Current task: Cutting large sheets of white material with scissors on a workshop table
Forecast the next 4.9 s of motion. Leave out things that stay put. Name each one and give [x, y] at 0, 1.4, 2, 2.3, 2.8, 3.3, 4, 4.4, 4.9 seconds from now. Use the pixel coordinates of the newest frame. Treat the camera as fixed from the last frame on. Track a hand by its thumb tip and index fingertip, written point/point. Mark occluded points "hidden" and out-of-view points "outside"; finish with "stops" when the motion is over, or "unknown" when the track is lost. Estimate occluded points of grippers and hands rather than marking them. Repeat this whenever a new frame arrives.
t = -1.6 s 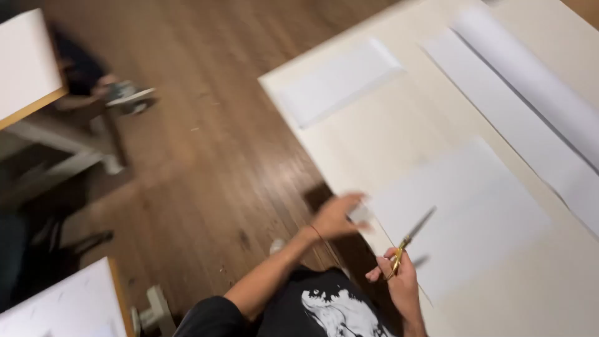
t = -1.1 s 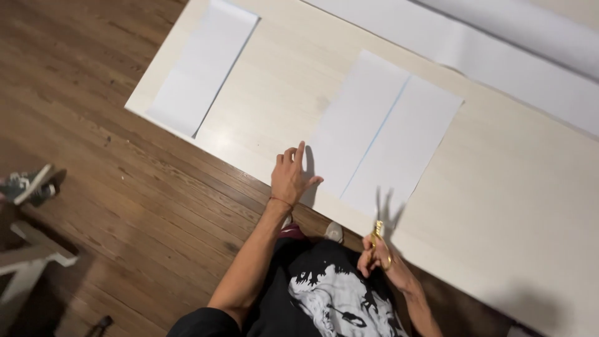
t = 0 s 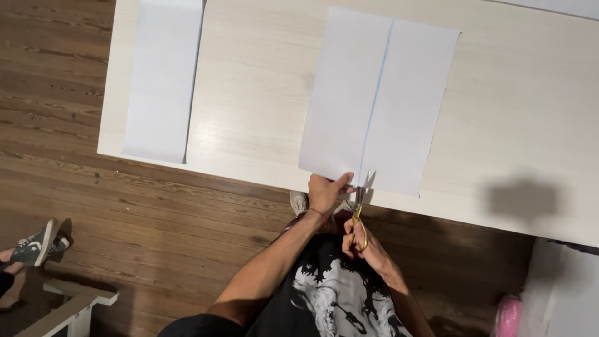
gold-handled scissors: [358, 206] [365, 216] [365, 217] [365, 216] [364, 217] [363, 216] [366, 210] [367, 206] [369, 204]
white sheet with a blue line: [376, 101] [376, 119] stops
left hand: [353, 174]/[345, 190] [366, 195]/[351, 188] [359, 198]/[345, 193] [362, 195]/[349, 192] [359, 196]/[346, 191] [362, 195]/[346, 187] [363, 199]/[341, 186] stops
right hand: [358, 223]/[348, 235] [361, 226]/[353, 246] [362, 227]/[355, 244] [363, 226]/[354, 242] [359, 228]/[353, 244] [353, 231]/[351, 243] [363, 222]/[353, 236] [363, 218]/[352, 231] [362, 213]/[350, 223]

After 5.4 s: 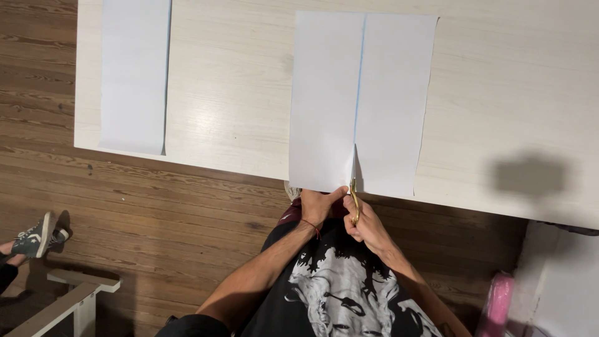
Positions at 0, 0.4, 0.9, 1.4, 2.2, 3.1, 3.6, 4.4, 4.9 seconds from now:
gold-handled scissors: [353, 185] [353, 181] [352, 177] [353, 177] [353, 162] [352, 138] [352, 128] [352, 107] [351, 94]
left hand: [347, 188]/[325, 176] [346, 187]/[326, 177] [346, 200]/[338, 209] [349, 215]/[355, 191] [344, 219]/[356, 191] [340, 209]/[357, 191] stops
right hand: [347, 194]/[338, 205] [348, 191]/[338, 200] [349, 185]/[340, 200] [349, 184]/[338, 199] [347, 170]/[340, 185] [349, 145]/[342, 161] [346, 135]/[342, 150] [346, 112]/[344, 128] [346, 99]/[346, 118]

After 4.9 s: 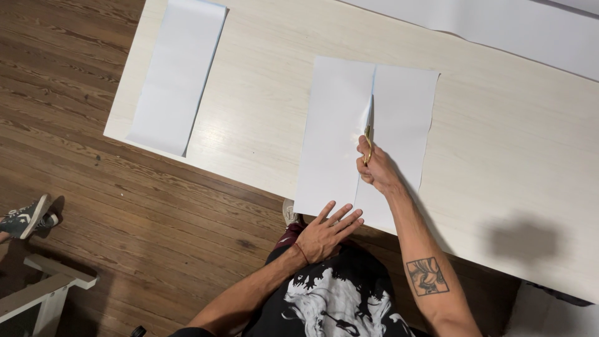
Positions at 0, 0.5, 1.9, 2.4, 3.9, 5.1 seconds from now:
gold-handled scissors: [368, 130] [369, 119] [368, 89] [398, 86] [486, 175] [486, 175]
white sheet with a blue line: [364, 142] [363, 142] [361, 144] [362, 144] [389, 155] [306, 172]
left hand: [338, 235]/[363, 220] [338, 234]/[363, 220] [341, 235]/[363, 220] [340, 226]/[362, 211] [376, 224]/[389, 211] [253, 217]/[242, 199]
right hand: [363, 134]/[359, 151] [364, 121]/[361, 138] [362, 90]/[363, 110] [387, 98]/[383, 107] [442, 205]/[448, 194] [339, 155]/[337, 147]

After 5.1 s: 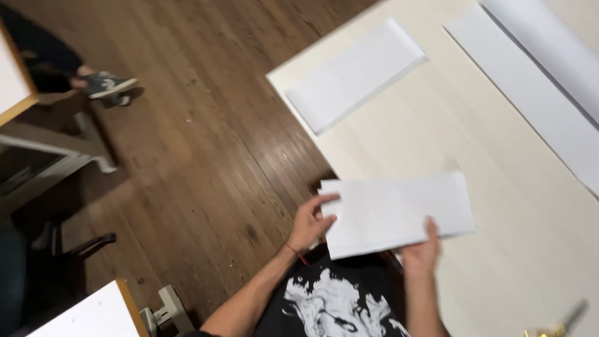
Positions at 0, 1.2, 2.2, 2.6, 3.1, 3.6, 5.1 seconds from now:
white sheet with a blue line: [397, 213] [350, 86] [359, 77] [357, 83] [357, 81] [360, 80] [346, 67]
left hand: [334, 218]/[337, 197] [303, 128]/[290, 113] [307, 117]/[295, 100] [306, 134]/[297, 103] [306, 119]/[299, 113] [293, 109]/[293, 111] [326, 172]/[326, 152]
right hand: [428, 220]/[425, 211] [409, 62]/[410, 50] [411, 43]/[416, 44] [417, 63]/[413, 48] [421, 63]/[415, 41] [425, 81]/[421, 59] unknown

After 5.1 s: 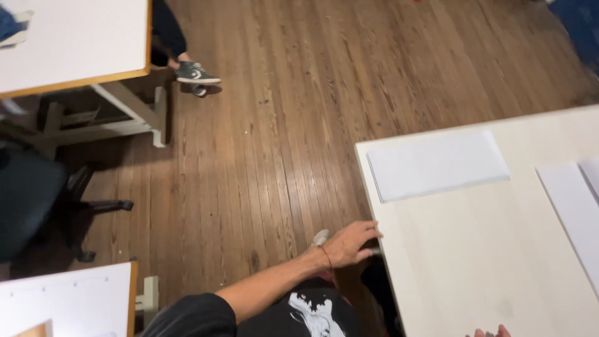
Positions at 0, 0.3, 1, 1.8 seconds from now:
left hand: [374, 253]/[381, 234] outside outside outside

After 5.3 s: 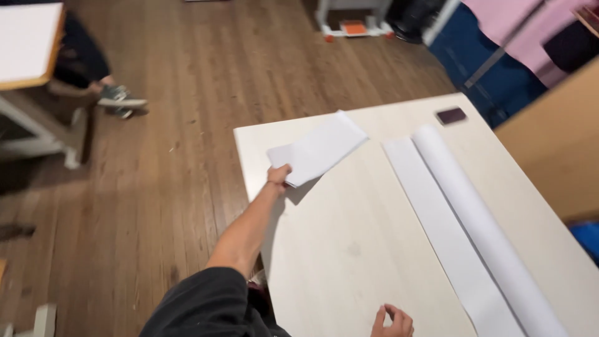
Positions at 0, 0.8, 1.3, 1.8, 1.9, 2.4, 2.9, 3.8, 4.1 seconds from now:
white sheet with a blue line: [318, 150] [437, 94] [480, 180] [483, 163] stops
stack of white strips: [318, 150] [437, 94] [480, 180] [483, 163] stops
left hand: [291, 169]/[289, 161] [388, 120]/[383, 118] [463, 141]/[469, 138] [474, 189]/[481, 181] [463, 235]/[475, 229] [393, 310]/[407, 311] [403, 332]/[415, 319] [415, 251]/[412, 249] [426, 230]/[424, 233]
right hand: [383, 306]/[386, 305] [370, 307]/[371, 307] unknown

